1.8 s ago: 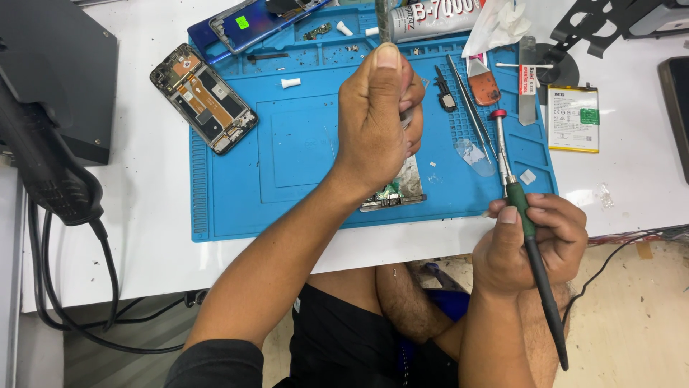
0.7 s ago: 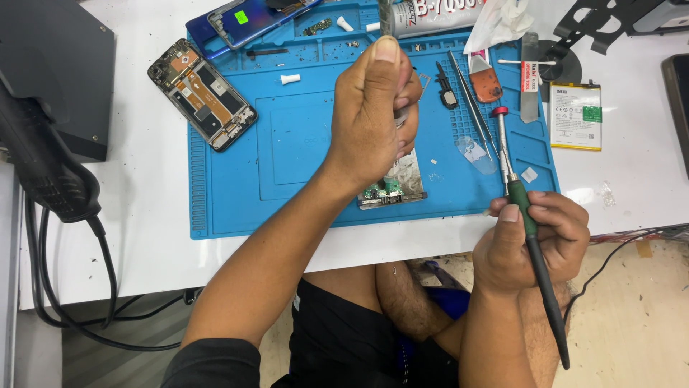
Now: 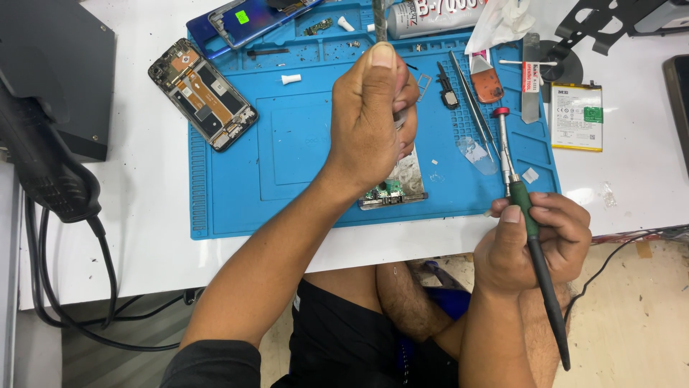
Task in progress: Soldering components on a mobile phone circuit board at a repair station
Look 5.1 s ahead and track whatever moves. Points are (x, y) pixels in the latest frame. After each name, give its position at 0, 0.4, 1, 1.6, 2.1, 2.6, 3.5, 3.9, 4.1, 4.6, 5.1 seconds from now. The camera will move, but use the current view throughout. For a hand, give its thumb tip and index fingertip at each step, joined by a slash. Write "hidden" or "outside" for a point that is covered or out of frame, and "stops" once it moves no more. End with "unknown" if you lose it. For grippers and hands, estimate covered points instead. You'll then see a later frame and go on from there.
slim grey metal tool: (381, 40) (377, 39) (381, 41) (371, 37) (378, 38) (368, 35) hidden hidden hidden hidden hidden
left hand: (384, 55)/(396, 95) (379, 54)/(394, 94) (383, 55)/(396, 96) (372, 51)/(390, 92) (380, 52)/(393, 94) (368, 47)/(386, 91) unknown

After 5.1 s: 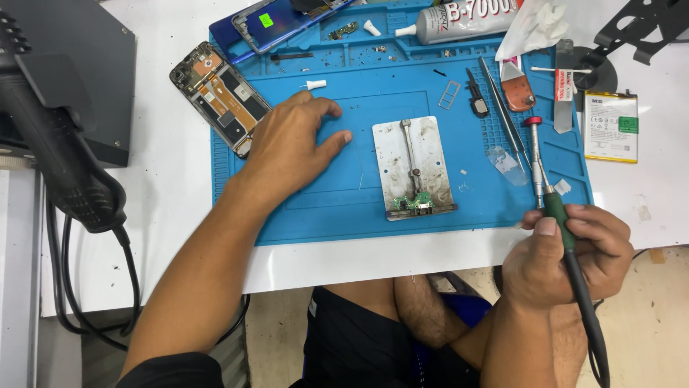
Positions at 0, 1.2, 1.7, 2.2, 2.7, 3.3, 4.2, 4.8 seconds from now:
soldering iron with green and black handle: (570, 253) (566, 253) (541, 274) (534, 284) (535, 281) (494, 288) (474, 291) (460, 294)
short thin solder wire: (361, 181) hidden hidden (486, 233) (483, 228) (418, 191) (420, 197) (421, 198)
left hand: (348, 134)/(339, 113) (407, 167)/(398, 163) (479, 220)/(465, 212) (468, 214)/(454, 204) (486, 241)/(492, 222) (412, 191)/(413, 186) (414, 194)/(411, 188) (416, 198)/(413, 192)
right hand: (555, 223)/(575, 230) (550, 219)/(563, 229) (508, 252)/(516, 238) (502, 253)/(506, 249) (504, 248)/(508, 243) (464, 254)/(488, 259) (447, 255)/(468, 265) (436, 261)/(456, 269)

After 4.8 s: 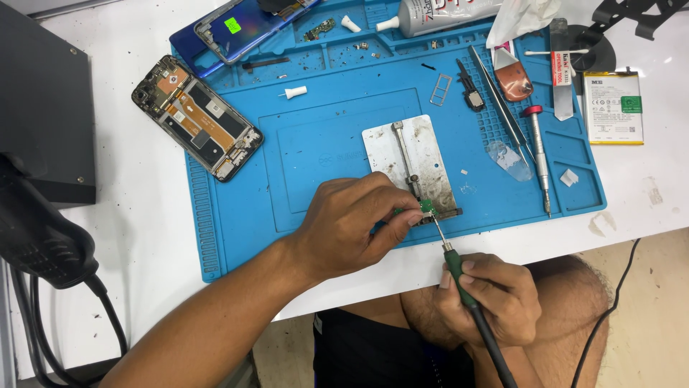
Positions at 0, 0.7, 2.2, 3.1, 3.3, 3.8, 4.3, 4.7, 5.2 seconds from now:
soldering iron with green and black handle: (474, 307) (475, 308) (466, 308) (470, 307) (470, 307) (470, 308) (463, 308) (457, 308) (458, 310)
right hand: (445, 273)/(467, 281) (446, 273)/(467, 282) (443, 274)/(455, 284) (444, 274)/(464, 283) (443, 273)/(463, 283) (443, 273)/(462, 283) (440, 274)/(453, 283) (433, 275)/(443, 284) (431, 275)/(443, 286)

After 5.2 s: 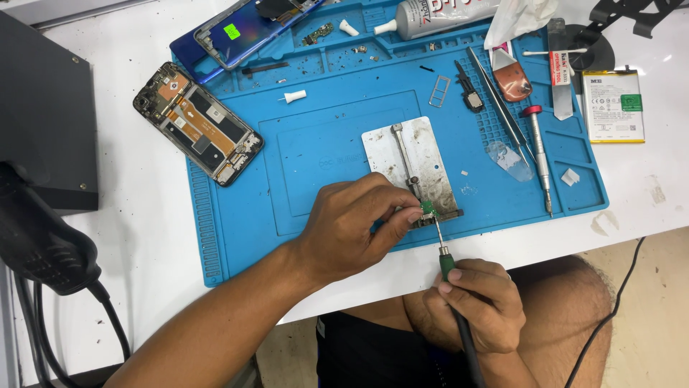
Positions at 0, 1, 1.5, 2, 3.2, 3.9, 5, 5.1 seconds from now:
soldering iron with green and black handle: (460, 311) (466, 307) (468, 307) (467, 306) (469, 307) (471, 305) (477, 311) (480, 310)
right hand: (432, 276)/(444, 288) (446, 272)/(453, 286) (446, 271)/(456, 285) (444, 271)/(455, 285) (445, 270)/(454, 284) (444, 270)/(455, 281) (448, 274)/(469, 287) (450, 272)/(472, 284)

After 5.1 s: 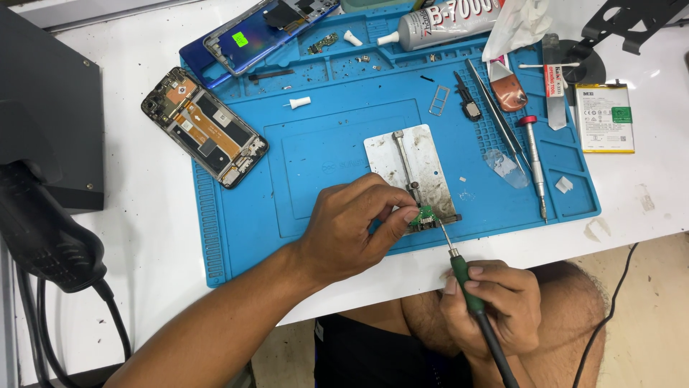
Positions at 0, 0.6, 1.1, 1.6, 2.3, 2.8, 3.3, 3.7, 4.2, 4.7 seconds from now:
soldering iron with green and black handle: (478, 313) (491, 310) (492, 308) (490, 305) (476, 308) stops
right hand: (449, 275)/(470, 287) (466, 276)/(488, 287) (460, 272)/(480, 279) (458, 268)/(478, 276) (448, 271)/(470, 280) (444, 269)/(466, 281) (445, 276)/(469, 286) stops

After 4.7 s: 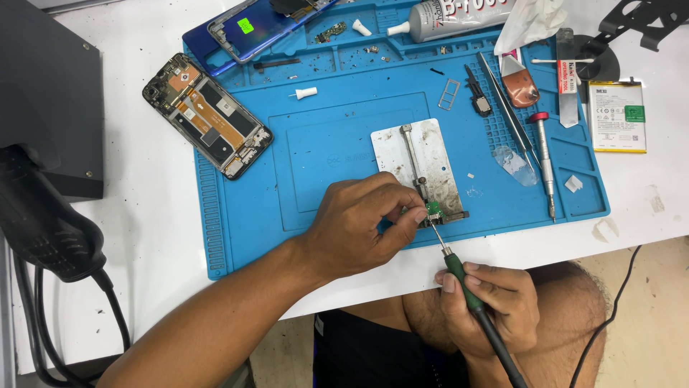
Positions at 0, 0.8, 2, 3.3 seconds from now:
soldering iron with green and black handle: (479, 311) (479, 311) (470, 310) (462, 311)
right hand: (449, 276)/(469, 284) (450, 274)/(470, 282) (439, 275)/(464, 286) (435, 273)/(455, 287)

